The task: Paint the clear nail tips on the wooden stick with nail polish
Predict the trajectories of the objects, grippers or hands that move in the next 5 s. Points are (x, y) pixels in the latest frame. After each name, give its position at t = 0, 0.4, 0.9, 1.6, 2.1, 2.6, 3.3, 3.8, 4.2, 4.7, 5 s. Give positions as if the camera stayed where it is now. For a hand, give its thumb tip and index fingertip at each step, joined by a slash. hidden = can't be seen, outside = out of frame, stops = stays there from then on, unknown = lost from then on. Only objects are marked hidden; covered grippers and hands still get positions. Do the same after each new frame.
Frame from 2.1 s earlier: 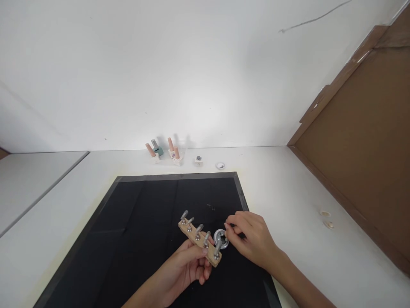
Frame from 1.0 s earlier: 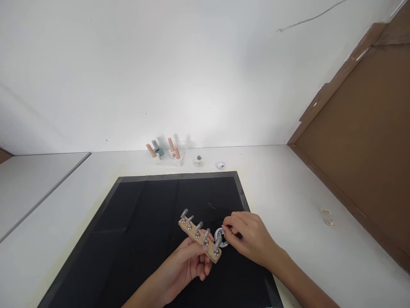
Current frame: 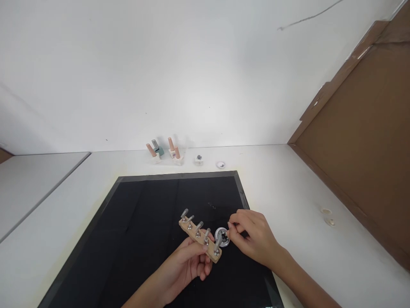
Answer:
pink nail polish brush cap: hidden hidden hidden (235, 227) (237, 228) (237, 229) (237, 230) (239, 230) (240, 221) (243, 223) (243, 229)
right hand: (233, 222)/(231, 231) (231, 220)/(229, 226) (233, 215)/(232, 220) (232, 220)/(231, 222) (232, 221)/(233, 222) (233, 224)/(235, 224) (237, 229)/(238, 231) (238, 228)/(238, 228) (238, 216)/(239, 218) (242, 222)/(239, 214) (240, 225)/(237, 219)

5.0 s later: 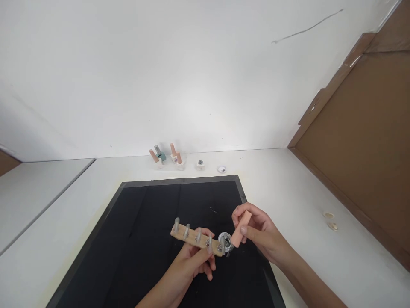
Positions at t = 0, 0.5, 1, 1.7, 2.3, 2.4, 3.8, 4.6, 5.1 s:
pink nail polish brush cap: (241, 229) (241, 222) (239, 227) (239, 223) (238, 229) (239, 225) (239, 233) (243, 219) (243, 219)
left hand: (217, 244)/(213, 238) (218, 248)/(214, 242) (219, 249)/(215, 243) (219, 251)/(216, 243) (222, 253)/(218, 248) (222, 254)/(217, 249) (219, 247)/(215, 241) (217, 248)/(215, 241) (217, 250)/(216, 242)
right hand: (238, 225)/(235, 220) (239, 218)/(238, 215) (235, 223)/(232, 217) (235, 218)/(234, 215) (232, 224)/(233, 221) (233, 219)/(235, 216) (235, 228)/(236, 225) (242, 212)/(242, 213) (241, 211)/(241, 213)

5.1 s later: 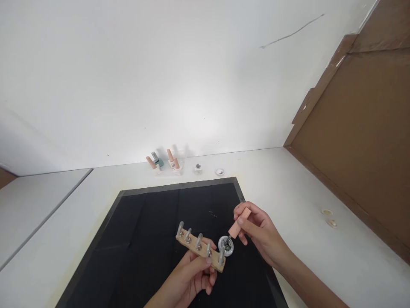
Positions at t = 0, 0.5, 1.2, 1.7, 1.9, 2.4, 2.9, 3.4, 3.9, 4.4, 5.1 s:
wooden stick with clear nail tips: (200, 250) (201, 250) (201, 250) (201, 250) (201, 252) (203, 254) stops
pink nail polish brush cap: (239, 223) (239, 222) (241, 225) (241, 218) (241, 218) (242, 219) (242, 226) (244, 235) (235, 243) (234, 236) (234, 233)
left hand: (215, 257)/(215, 248) (216, 258)/(214, 249) (217, 256)/(215, 248) (215, 257)/(215, 248) (219, 261)/(216, 251) (223, 262)/(220, 253) (223, 264)/(222, 254) (224, 266)/(223, 257) (226, 265)/(222, 259) (225, 266)/(222, 255) (225, 265)/(220, 253)
right hand: (237, 216)/(237, 217) (235, 214)/(237, 215) (239, 218)/(240, 220) (238, 209)/(238, 211) (241, 210)/(239, 210) (242, 210)/(238, 207) (242, 215)/(231, 203) (241, 230)/(242, 230) (232, 245)/(234, 237) (230, 232)/(232, 230) (232, 231)/(231, 227)

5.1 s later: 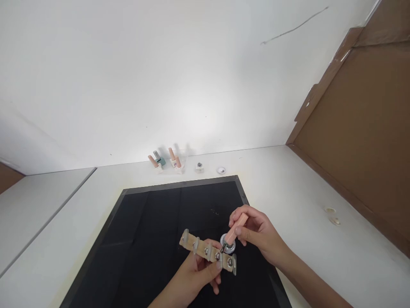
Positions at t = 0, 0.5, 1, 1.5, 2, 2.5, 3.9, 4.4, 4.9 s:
right hand: (234, 228)/(233, 224) (234, 234)/(230, 228) (235, 238)/(231, 234) (236, 238)/(234, 235) (235, 233)/(232, 226) (232, 227)/(230, 221) (233, 228)/(233, 225) (233, 222)/(231, 218) (231, 233)/(228, 228)

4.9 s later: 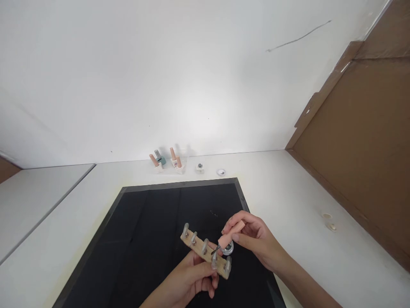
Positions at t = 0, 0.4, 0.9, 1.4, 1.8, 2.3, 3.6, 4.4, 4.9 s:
pink nail polish brush cap: (231, 234) (232, 235) (234, 233) (236, 226) (234, 238) (238, 236) (234, 244) (237, 233) (235, 237)
left hand: (220, 263)/(218, 257) (221, 263)/(218, 255) (220, 263)/(219, 255) (221, 264)/(220, 254) (223, 265)/(221, 254) (225, 267)/(223, 258) stops
right hand: (231, 234)/(229, 229) (234, 235)/(232, 231) (237, 234)/(235, 231) (237, 225)/(236, 223) (234, 235)/(232, 232) (235, 230)/(235, 229) (231, 241)/(231, 238) (234, 225)/(234, 226) (230, 230)/(232, 231)

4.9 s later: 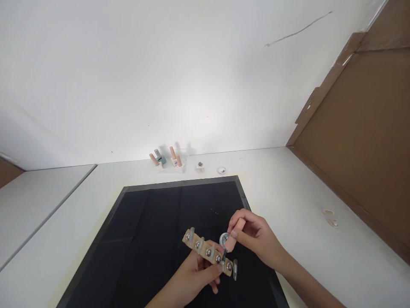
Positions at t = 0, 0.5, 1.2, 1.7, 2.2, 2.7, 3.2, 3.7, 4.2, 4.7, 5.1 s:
pink nail polish brush cap: (235, 235) (235, 241) (237, 225) (235, 233) (235, 234) (238, 234) (235, 238) (239, 230) (236, 233) (239, 226) (239, 228)
left hand: (228, 265)/(223, 255) (229, 264)/(223, 256) (223, 266)/(222, 256) (220, 268)/(222, 259) (220, 268)/(222, 259) (219, 269)/(221, 260) (221, 267)/(222, 260) (221, 271)/(222, 259) (227, 268)/(224, 258) (228, 267)/(226, 257) (227, 263)/(222, 252)
right hand: (230, 229)/(232, 230) (231, 237)/(231, 236) (236, 219)/(235, 221) (233, 229)/(232, 228) (234, 230)/(234, 230) (237, 229)/(237, 228) (233, 234)/(231, 234) (237, 223)/(237, 225) (233, 226)/(234, 229) (240, 221)/(239, 223) (241, 222)/(238, 223)

